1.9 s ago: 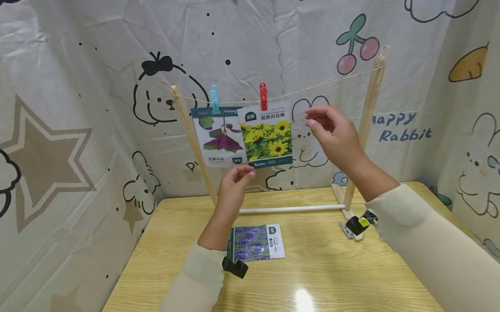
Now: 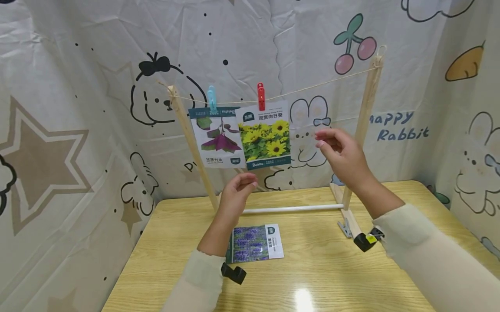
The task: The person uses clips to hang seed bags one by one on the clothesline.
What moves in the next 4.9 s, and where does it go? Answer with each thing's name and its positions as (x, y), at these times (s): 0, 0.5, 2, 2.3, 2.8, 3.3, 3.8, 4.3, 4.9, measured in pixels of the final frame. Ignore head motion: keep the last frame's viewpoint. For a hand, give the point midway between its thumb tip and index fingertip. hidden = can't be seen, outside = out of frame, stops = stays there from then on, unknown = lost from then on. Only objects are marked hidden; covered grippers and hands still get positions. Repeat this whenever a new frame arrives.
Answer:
left hand: (256, 179) (255, 181) (255, 190) (256, 191) (256, 194) (255, 197) (256, 201) (256, 203) (258, 205)
right hand: (314, 139) (315, 145) (323, 162) (326, 164) (330, 169) (330, 176) (332, 180) (332, 184) (333, 190)

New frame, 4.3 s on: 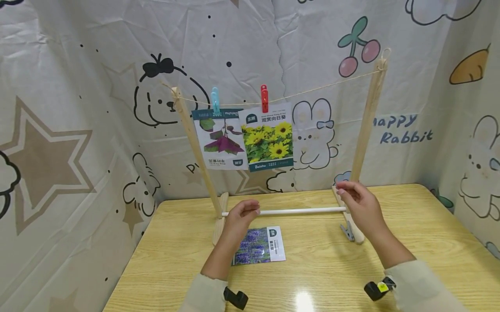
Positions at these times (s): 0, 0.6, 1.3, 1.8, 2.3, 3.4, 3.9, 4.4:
left hand: (258, 205) (260, 207) (262, 211) (261, 212) (258, 214) (254, 230) (253, 234) (255, 237)
right hand: (334, 187) (336, 193) (332, 203) (331, 207) (331, 211) (338, 217) (341, 224) (336, 229)

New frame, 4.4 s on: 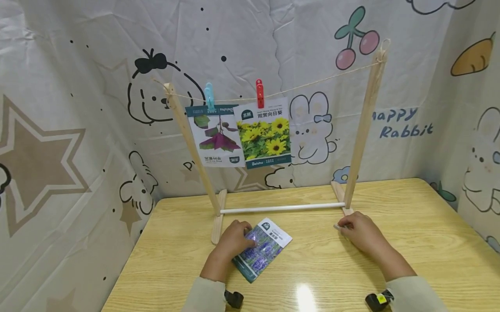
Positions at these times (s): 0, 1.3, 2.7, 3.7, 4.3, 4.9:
lavender seed packet: (260, 250) (264, 253) (268, 246) (268, 236) (269, 233) (269, 229)
gray clothespin: (340, 229) (338, 230) (336, 222) stops
left hand: (253, 234) (255, 236) (259, 229) (258, 224) (257, 224) (257, 220)
right hand: (335, 225) (332, 228) (327, 216) (328, 213) stops

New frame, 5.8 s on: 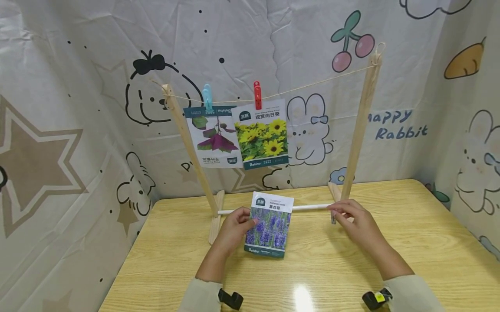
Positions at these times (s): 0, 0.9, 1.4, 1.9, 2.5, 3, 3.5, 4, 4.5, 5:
lavender seed packet: (269, 224) (269, 221) (270, 220) (270, 218) (270, 217) (272, 215) (273, 213) (275, 212) (276, 209) (279, 209)
gray clothespin: (334, 217) (334, 214) (335, 213) (335, 211) (336, 206) (336, 202) (335, 196) (334, 191) (335, 185) (336, 180)
left hand: (256, 217) (254, 213) (255, 214) (255, 212) (255, 210) (256, 209) (257, 207) (259, 206) (261, 203) (262, 201)
right hand: (328, 209) (329, 206) (331, 204) (331, 203) (332, 198) (331, 194) (330, 188) (329, 183) (331, 179) (332, 173)

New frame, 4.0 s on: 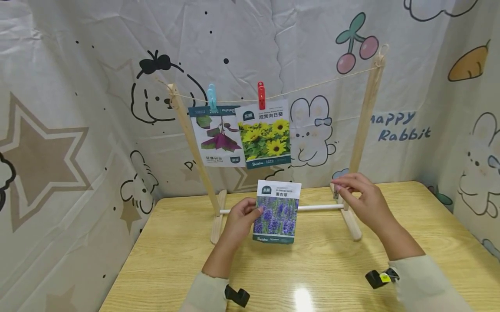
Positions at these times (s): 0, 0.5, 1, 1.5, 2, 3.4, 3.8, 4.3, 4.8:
lavender seed packet: (277, 211) (278, 209) (281, 208) (283, 205) (284, 201) (286, 191) (287, 189) (289, 187) (292, 186)
gray clothespin: (336, 192) (337, 186) (338, 181) (341, 174) (341, 167) (344, 146) (342, 140) (343, 132) (345, 122)
left hand: (261, 205) (263, 203) (264, 201) (266, 198) (267, 194) (270, 185) (270, 183) (271, 180) (273, 176)
right hand: (332, 184) (333, 179) (335, 174) (336, 167) (337, 160) (340, 140) (338, 134) (339, 126) (340, 117)

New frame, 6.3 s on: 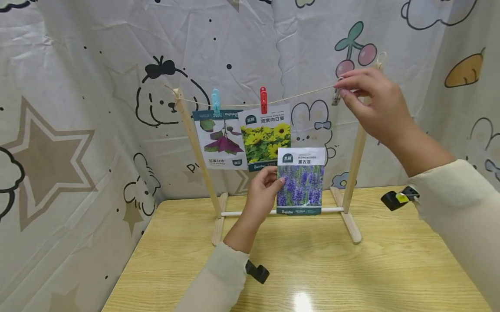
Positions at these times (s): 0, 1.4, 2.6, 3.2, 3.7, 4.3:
lavender seed packet: (301, 181) (307, 170) (312, 165) (312, 160) (312, 157) (313, 152)
gray clothespin: (337, 95) (328, 78) (325, 84) (322, 90) (319, 96) (318, 100)
left hand: (281, 172) (288, 164) (292, 157) (291, 154) (291, 151) (292, 147)
right hand: (336, 92) (329, 74) (323, 77) (319, 83) (315, 89) (316, 94)

